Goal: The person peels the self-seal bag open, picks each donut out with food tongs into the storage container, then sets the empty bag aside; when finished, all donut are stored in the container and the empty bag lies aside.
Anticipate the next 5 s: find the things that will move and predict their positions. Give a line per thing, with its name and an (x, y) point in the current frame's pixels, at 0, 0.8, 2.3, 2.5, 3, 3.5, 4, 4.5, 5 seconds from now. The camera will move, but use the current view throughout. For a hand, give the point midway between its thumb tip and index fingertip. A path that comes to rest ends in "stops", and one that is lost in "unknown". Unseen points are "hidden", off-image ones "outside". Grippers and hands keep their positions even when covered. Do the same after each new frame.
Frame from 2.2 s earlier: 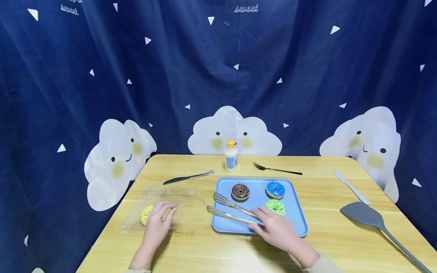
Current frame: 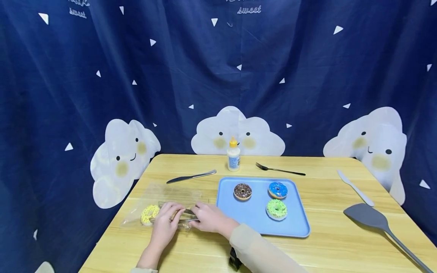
metal food tongs: (184, 216) (181, 216) (201, 208) (204, 208) (221, 208) (248, 210) (274, 218) (274, 224) (266, 225)
yellow sprinkled donut: (150, 215) (148, 215) (172, 200) (174, 200) (190, 199) (215, 197) (241, 204) (240, 211) (232, 213)
clear self-seal plastic bag: (162, 206) (160, 207) (164, 215) stops
right hand: (188, 219) (185, 221) (208, 212) (211, 213) (229, 213) (259, 218) (287, 229) (285, 233) (276, 233)

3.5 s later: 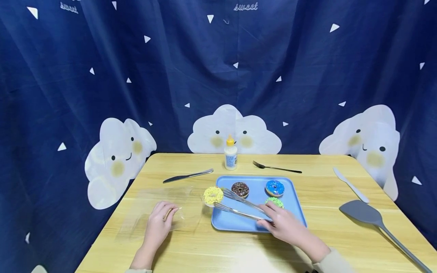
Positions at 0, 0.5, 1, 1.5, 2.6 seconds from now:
metal food tongs: (246, 209) (272, 217) (272, 222) (264, 224) (320, 204)
yellow sprinkled donut: (213, 196) (238, 203) (237, 210) (230, 212) (230, 212)
right hand: (256, 216) (285, 227) (283, 231) (274, 231) (332, 216)

